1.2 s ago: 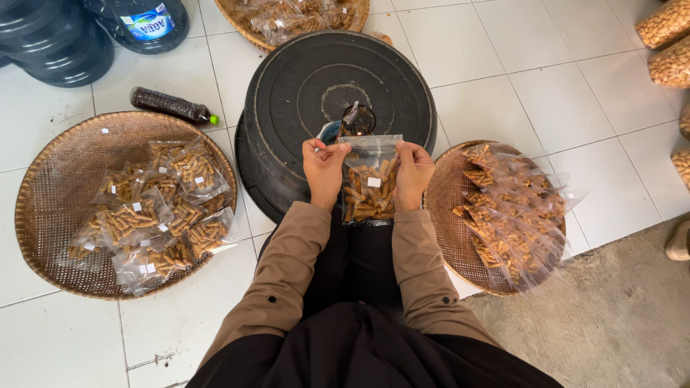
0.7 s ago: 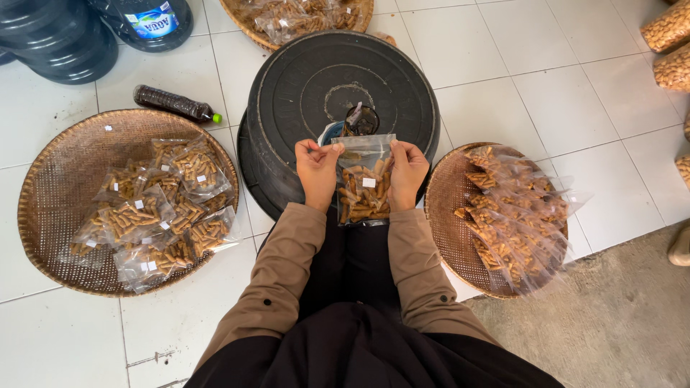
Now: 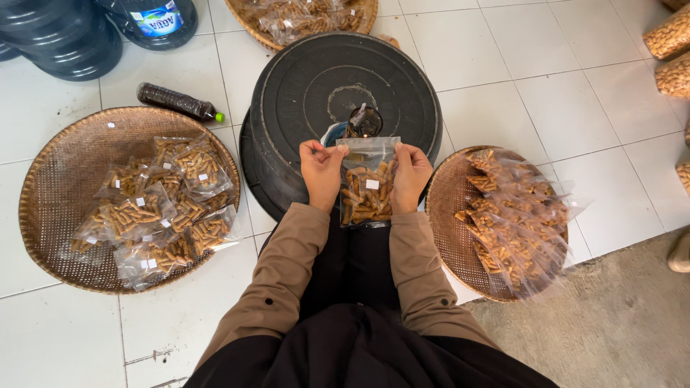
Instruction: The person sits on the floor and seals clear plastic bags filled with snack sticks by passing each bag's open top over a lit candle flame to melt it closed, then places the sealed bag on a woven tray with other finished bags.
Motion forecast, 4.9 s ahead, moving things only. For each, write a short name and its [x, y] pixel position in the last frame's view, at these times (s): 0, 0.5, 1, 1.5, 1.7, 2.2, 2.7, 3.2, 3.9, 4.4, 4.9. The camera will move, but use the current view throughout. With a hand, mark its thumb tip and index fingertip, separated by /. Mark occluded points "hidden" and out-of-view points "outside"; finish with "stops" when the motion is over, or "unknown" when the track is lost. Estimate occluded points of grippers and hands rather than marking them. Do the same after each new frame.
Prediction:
clear plastic bag of snack sticks with white label: [368, 183] [381, 182] [389, 183] [376, 180] [371, 180] [358, 179] [349, 181] [358, 180] [379, 181] [390, 182] [373, 177]
left hand: [340, 147]/[322, 148] [357, 146]/[338, 145] [367, 146]/[348, 144] [351, 144]/[332, 144] [345, 144]/[327, 144] [330, 146]/[312, 146] [317, 147]/[297, 148] [330, 145]/[309, 144] [354, 143]/[333, 140] [367, 143]/[348, 139] [348, 141]/[327, 138]
right hand: [401, 145]/[399, 147] [417, 146]/[414, 149] [426, 148]/[424, 152] [411, 144]/[409, 148] [405, 143]/[404, 146] [390, 140]/[387, 144] [376, 139]/[374, 143] [389, 139]/[386, 143] [414, 144]/[412, 147] [427, 147]/[425, 151] [409, 139]/[406, 144]

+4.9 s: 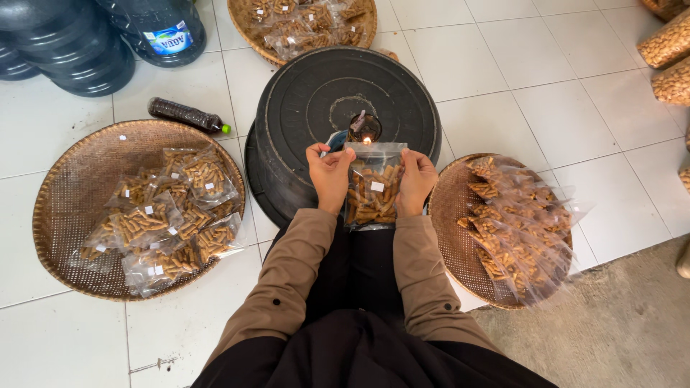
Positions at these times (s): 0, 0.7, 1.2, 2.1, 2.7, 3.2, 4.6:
clear plastic bag of snack sticks with white label: [373, 185] [356, 187] [350, 192] [359, 226] [359, 224] hidden [171, 254]
left hand: [349, 150]/[328, 148] [325, 158]/[305, 158] [315, 166]/[297, 167] [326, 207]/[303, 213] [337, 214]/[315, 221] [345, 231]/[333, 232] [173, 244]/[148, 254]
right hand: [407, 148]/[405, 153] [381, 143]/[379, 149] [371, 147]/[369, 152] [383, 212]/[386, 203] [368, 215]/[379, 196] [340, 235]/[342, 225] [496, 278]/[516, 287]

